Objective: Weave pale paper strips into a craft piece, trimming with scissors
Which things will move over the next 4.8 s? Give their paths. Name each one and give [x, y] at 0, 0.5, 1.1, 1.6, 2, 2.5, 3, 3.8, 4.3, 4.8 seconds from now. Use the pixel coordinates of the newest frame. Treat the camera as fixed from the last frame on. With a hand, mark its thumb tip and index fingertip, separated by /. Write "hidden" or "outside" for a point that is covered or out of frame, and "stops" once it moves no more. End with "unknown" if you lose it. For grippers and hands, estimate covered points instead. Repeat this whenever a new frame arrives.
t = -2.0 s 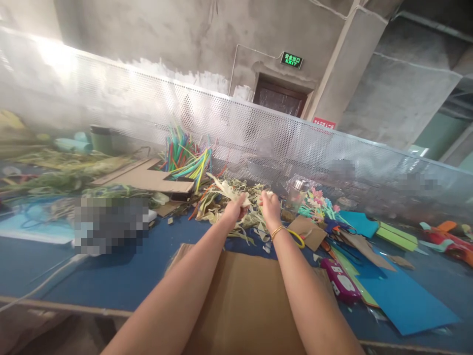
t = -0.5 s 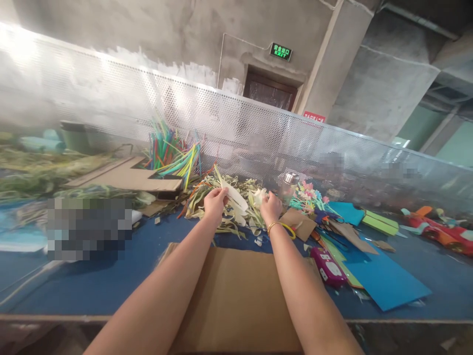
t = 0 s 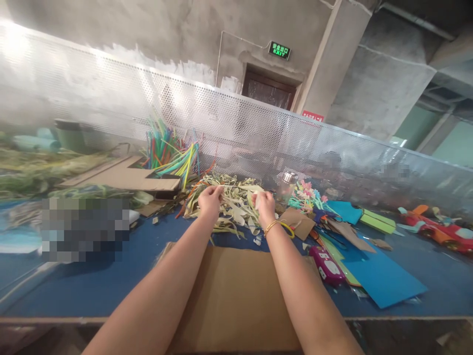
long pale husk strip with greenish tip: [236, 187] [246, 181] [235, 182] [243, 184] [244, 185] [246, 192] [277, 188] [221, 195] [226, 194] [230, 193]
left hand: [223, 187]/[222, 190] [234, 190]/[227, 185] [239, 192]/[234, 196] [242, 195]/[237, 198] [244, 197]/[237, 203] [225, 184]/[225, 185] [223, 187]/[219, 184] [215, 184]/[220, 183] [205, 178]/[211, 177] [199, 180]/[207, 177]
right hand: [260, 192]/[257, 195] [247, 191]/[245, 196] [241, 196]/[242, 197] [240, 197]/[239, 198] [240, 199]/[240, 202] [257, 199]/[260, 199] [263, 192]/[264, 197] [227, 204]/[227, 212] [243, 202]/[247, 210] [248, 199]/[251, 207]

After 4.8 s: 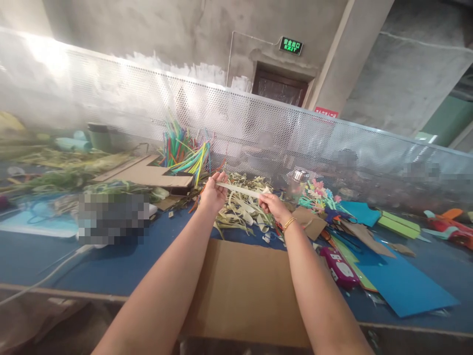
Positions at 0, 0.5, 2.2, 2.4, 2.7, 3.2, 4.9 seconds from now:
long pale husk strip with greenish tip: [239, 190] [241, 180] [256, 189] [258, 191] [289, 196] [268, 188] [227, 187]
left hand: [210, 177]/[218, 174] [243, 187]/[240, 185] [246, 188]/[243, 190] [227, 178]/[227, 177] [208, 182]/[207, 184] [257, 200]/[250, 203] [232, 184]/[237, 187]

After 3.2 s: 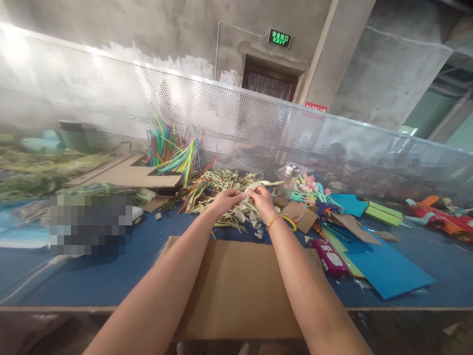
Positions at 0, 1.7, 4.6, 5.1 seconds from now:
long pale husk strip with greenish tip: [259, 184] [217, 185] [205, 187] [213, 187]
orange-red handled scissors: hidden hidden [234, 202] [262, 208]
left hand: [248, 196]/[241, 200] [222, 181]/[227, 185] [223, 181]/[222, 186] [225, 189]/[226, 183]
right hand: [247, 189]/[250, 191] [274, 203]/[282, 204] [230, 199]/[235, 197] [264, 207]/[268, 206]

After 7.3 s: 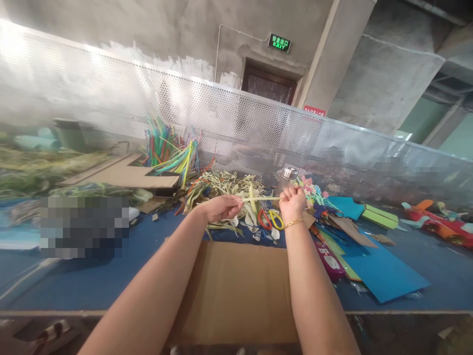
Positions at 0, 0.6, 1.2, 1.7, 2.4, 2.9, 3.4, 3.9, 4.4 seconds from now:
long pale husk strip with greenish tip: [265, 198] [266, 177] [267, 198] [271, 176] [245, 182] [261, 178] [254, 180] [294, 183] hidden
pale layered husk bundle: [252, 196] [252, 196] [252, 196] [247, 189] [235, 209] [245, 192] [239, 188] [216, 184] hidden
short pale husk strip: hidden hidden hidden hidden hidden hidden hidden [280, 172] [247, 193]
left hand: [244, 203]/[239, 208] [248, 205]/[244, 210] [237, 217]/[238, 217] [237, 185]/[242, 194] [232, 186]/[233, 188] [247, 197]/[243, 199] [244, 197]/[240, 199] [226, 189]/[224, 190] [247, 207]/[240, 203]
right hand: [295, 186]/[297, 190] [253, 186]/[247, 195] [251, 207]/[254, 209] [250, 188]/[250, 192] [234, 208]/[242, 209] [245, 194]/[251, 199] [243, 199]/[249, 202] [272, 184]/[269, 185] unknown

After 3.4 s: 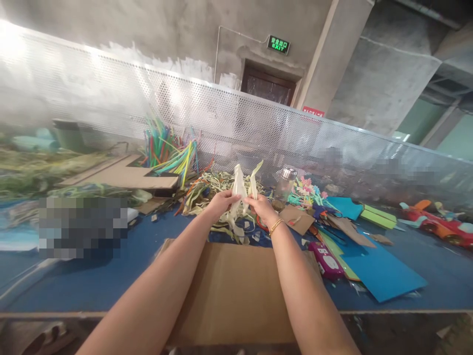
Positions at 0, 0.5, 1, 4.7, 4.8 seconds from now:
long pale husk strip with greenish tip: [253, 180] [293, 183] hidden [267, 183] [271, 180]
pale layered husk bundle: [239, 188] [215, 185] hidden hidden hidden
short pale husk strip: hidden [279, 172] [246, 193] [227, 180] [230, 180]
left hand: [244, 197]/[239, 199] [226, 189]/[223, 190] [247, 208]/[239, 203] [229, 193]/[230, 193] [231, 193]/[232, 194]
right hand: [242, 199]/[248, 202] [271, 184]/[269, 185] unknown

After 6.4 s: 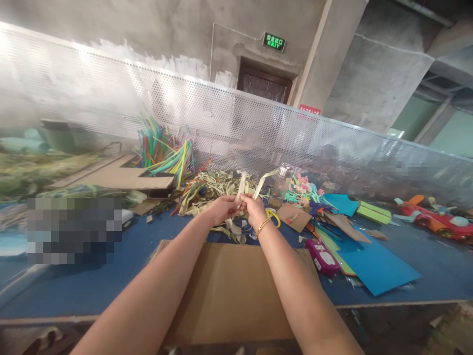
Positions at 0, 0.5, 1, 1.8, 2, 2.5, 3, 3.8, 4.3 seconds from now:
long pale husk strip with greenish tip: [261, 183] [259, 185] [261, 184] [291, 185] [293, 185] [257, 183] [257, 184] [257, 185] [253, 185]
short pale husk strip: [242, 186] [245, 186] [247, 186] [246, 198] [239, 186] [245, 186] stops
right hand: [239, 195]/[243, 197] [239, 195]/[243, 198] [237, 195]/[241, 197] [269, 186]/[270, 190] [273, 184]/[273, 189] [237, 194]/[237, 197] unknown

